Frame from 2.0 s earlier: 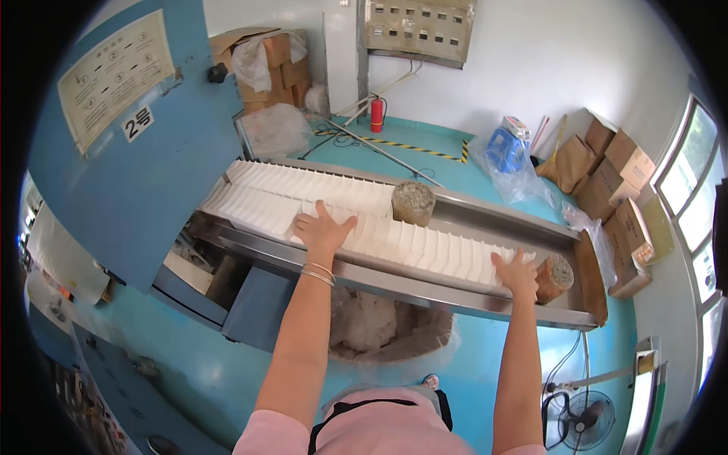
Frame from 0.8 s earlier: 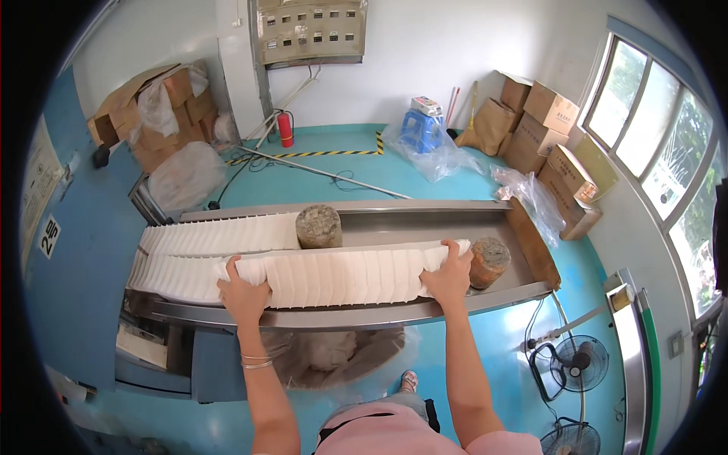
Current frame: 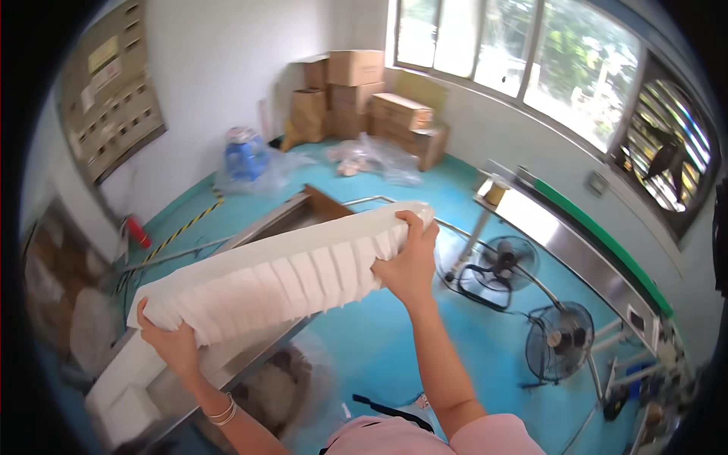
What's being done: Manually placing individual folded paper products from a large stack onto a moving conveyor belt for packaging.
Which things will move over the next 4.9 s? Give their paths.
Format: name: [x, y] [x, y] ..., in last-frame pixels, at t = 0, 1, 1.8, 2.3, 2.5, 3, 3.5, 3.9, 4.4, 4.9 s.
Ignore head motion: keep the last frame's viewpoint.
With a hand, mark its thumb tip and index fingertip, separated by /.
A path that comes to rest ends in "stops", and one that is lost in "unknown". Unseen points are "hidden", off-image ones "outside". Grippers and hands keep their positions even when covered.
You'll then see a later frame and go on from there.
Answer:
long stack of folded white napkins: [284, 276] [576, 208] [573, 230] [582, 219] [581, 216] [578, 208] [560, 227] [558, 234] [575, 220] hidden
left hand: [185, 317]/[148, 297] [540, 190]/[538, 171] [525, 202]/[523, 186] [531, 188]/[531, 173] [536, 190]/[534, 174] unknown
right hand: [386, 258]/[409, 214] [602, 236]/[615, 231] [612, 256]/[610, 255] [616, 249]/[618, 246] [610, 246]/[616, 246] [610, 232]/[612, 232] [614, 250]/[616, 243] [616, 254]/[615, 256] [608, 250]/[608, 246] [612, 250]/[615, 250]

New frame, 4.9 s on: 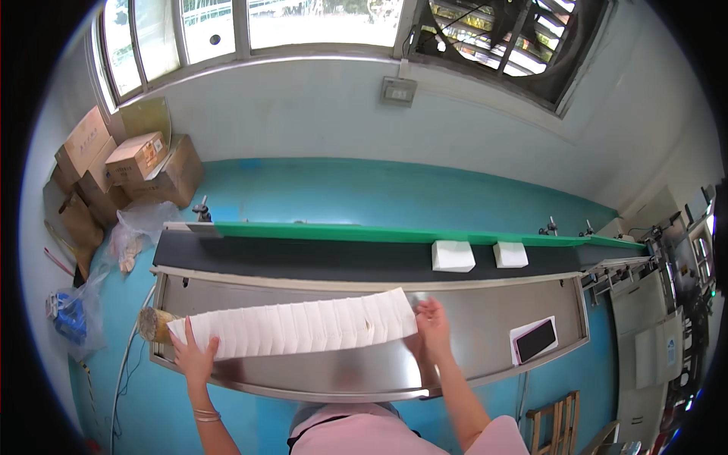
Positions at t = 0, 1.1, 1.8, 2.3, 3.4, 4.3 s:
long stack of folded white napkins: hidden [280, 330] [278, 331] [280, 330] [276, 342] [269, 341]
folded white napkin bundle: hidden hidden hidden [392, 279] [579, 397] [579, 397]
right hand: [425, 309]/[435, 293] [384, 333]/[387, 312] [375, 341]/[387, 315] [422, 281]/[426, 268] [384, 330]/[396, 311] [352, 346]/[364, 320]

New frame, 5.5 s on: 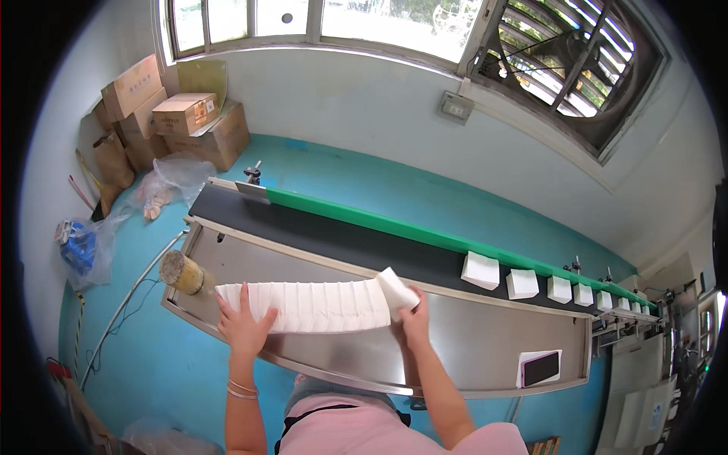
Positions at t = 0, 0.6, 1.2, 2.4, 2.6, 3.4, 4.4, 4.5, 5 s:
long stack of folded white napkins: [305, 307] [313, 308] [307, 311] [319, 308] [320, 313] stops
folded white napkin bundle: [397, 290] [605, 330] stops
folded white napkin bundle: hidden hidden hidden hidden [400, 280] [563, 302] stops
folded white napkin bundle: hidden hidden hidden hidden hidden [388, 297] [530, 293] stops
folded white napkin bundle: hidden hidden hidden hidden hidden hidden [397, 268] [414, 255] [488, 285]
right hand: [403, 306]/[410, 285] [383, 320]/[394, 301] [403, 307]/[409, 295] [385, 317]/[392, 298] [408, 291]/[416, 274] [391, 309]/[400, 288] [414, 277]/[421, 264] [430, 272]/[438, 265] [371, 325]/[380, 299]

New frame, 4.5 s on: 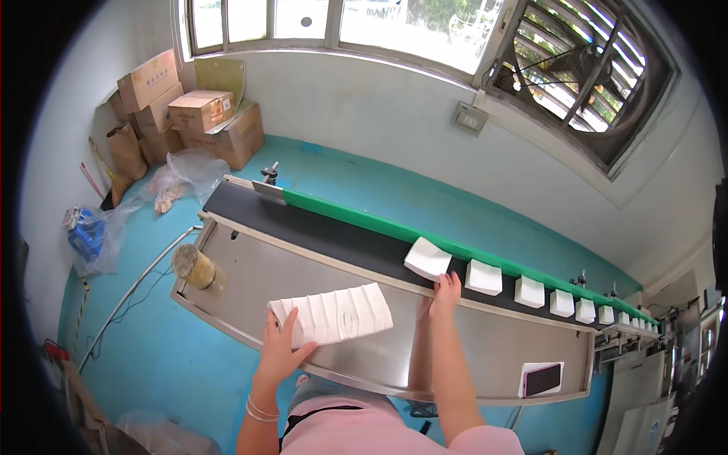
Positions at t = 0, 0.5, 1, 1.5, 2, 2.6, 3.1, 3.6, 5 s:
long stack of folded white napkins: [332, 316] [331, 315] [329, 327] [327, 324] [325, 319] [310, 318] [324, 311] [355, 286] [348, 269]
folded white napkin bundle: [428, 259] [497, 291] stops
folded white napkin bundle: hidden hidden hidden [375, 300] [563, 254] stops
folded white napkin bundle: hidden hidden hidden hidden hidden [344, 306] [371, 231] [530, 242] [530, 242]
left hand: [315, 348]/[294, 312] [319, 350]/[299, 314] [319, 361]/[300, 328] [320, 358]/[302, 323] [336, 352]/[339, 319] [333, 341]/[347, 325] [345, 340]/[358, 320] [359, 321]/[370, 299] [348, 305]/[364, 287]
right hand: [440, 278]/[448, 272] [380, 326]/[390, 302] [397, 323]/[410, 307] [393, 303]/[399, 286] [362, 331]/[375, 309] [365, 321]/[374, 298] [373, 239]/[379, 234] [382, 288]/[385, 277] [401, 237]/[409, 230]

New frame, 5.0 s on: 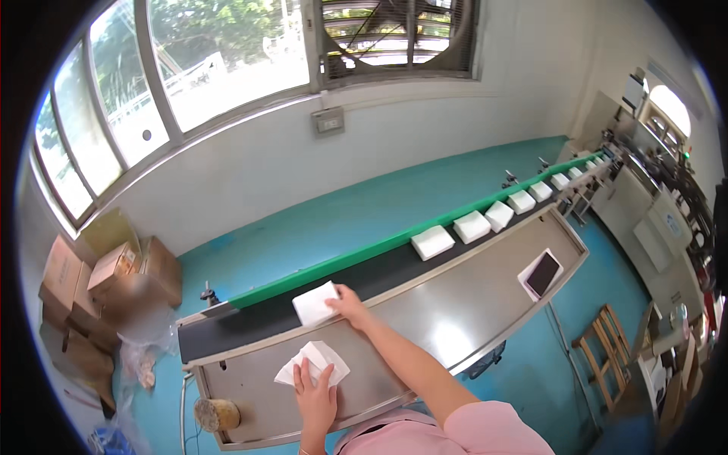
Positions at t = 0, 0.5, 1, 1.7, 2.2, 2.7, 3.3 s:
long stack of folded white napkins: [313, 366] [294, 372] [286, 391] [278, 394] [285, 389] [285, 401] [284, 393]
folded white napkin bundle: [317, 304] [281, 338] stops
folded white napkin bundle: hidden hidden [285, 331] [322, 339] stops
folded white napkin bundle: hidden hidden hidden [216, 406] [243, 366] stops
folded white napkin bundle: hidden hidden hidden hidden hidden [284, 380] [298, 325]
left hand: [336, 390]/[335, 370] [317, 398]/[310, 375] [314, 409]/[311, 391] [309, 409]/[305, 393] [308, 408]/[298, 392] [314, 413]/[308, 400] [316, 409]/[302, 395]
right hand: [332, 303]/[336, 290] [320, 382]/[319, 360] [330, 322]/[331, 308] [315, 381]/[311, 360] [313, 400]/[310, 377] [310, 378]/[304, 361] [306, 408]/[300, 382]

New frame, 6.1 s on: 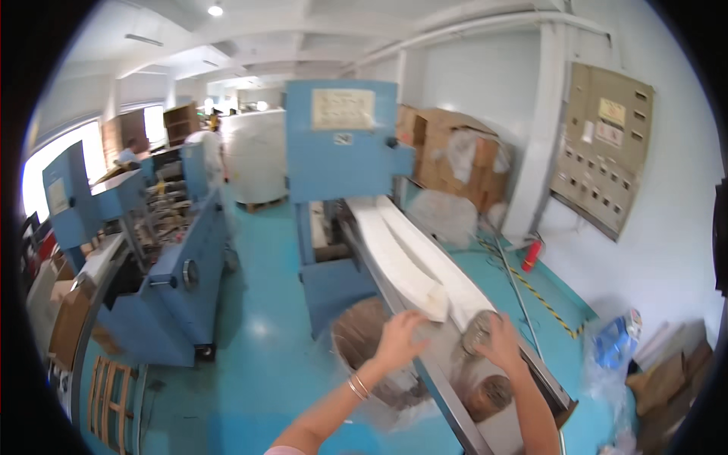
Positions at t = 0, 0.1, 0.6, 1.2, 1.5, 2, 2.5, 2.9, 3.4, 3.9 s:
gray stone cylinder weight: [480, 333] [476, 323] [482, 333] [486, 342] [486, 342] [486, 342] [490, 340] [476, 330] [489, 317] [489, 317]
brown stone cylinder weight: [490, 396] [490, 396] [490, 396] [478, 381] [473, 375] [443, 327] stops
long row of folded white napkins: [396, 264] [396, 264] [393, 265] [380, 261] [379, 260] [384, 262] [386, 253] [383, 249] [395, 259] [395, 259]
left hand: [429, 341]/[426, 320] [433, 329]/[430, 305] [454, 314]/[456, 304] [420, 316]/[424, 310] [418, 317]/[428, 306] [417, 314]/[424, 307] [412, 310]/[422, 301] [411, 300]/[422, 289] [417, 239]/[414, 227] [416, 227]/[406, 217]
right hand: [480, 347]/[496, 317] [472, 336]/[486, 307] [484, 340]/[488, 316] [494, 423]/[514, 375] [459, 394]/[480, 359] [458, 363]/[467, 340] [499, 328]/[515, 324] [480, 301]/[496, 317] [478, 296]/[496, 311] [489, 295]/[493, 305]

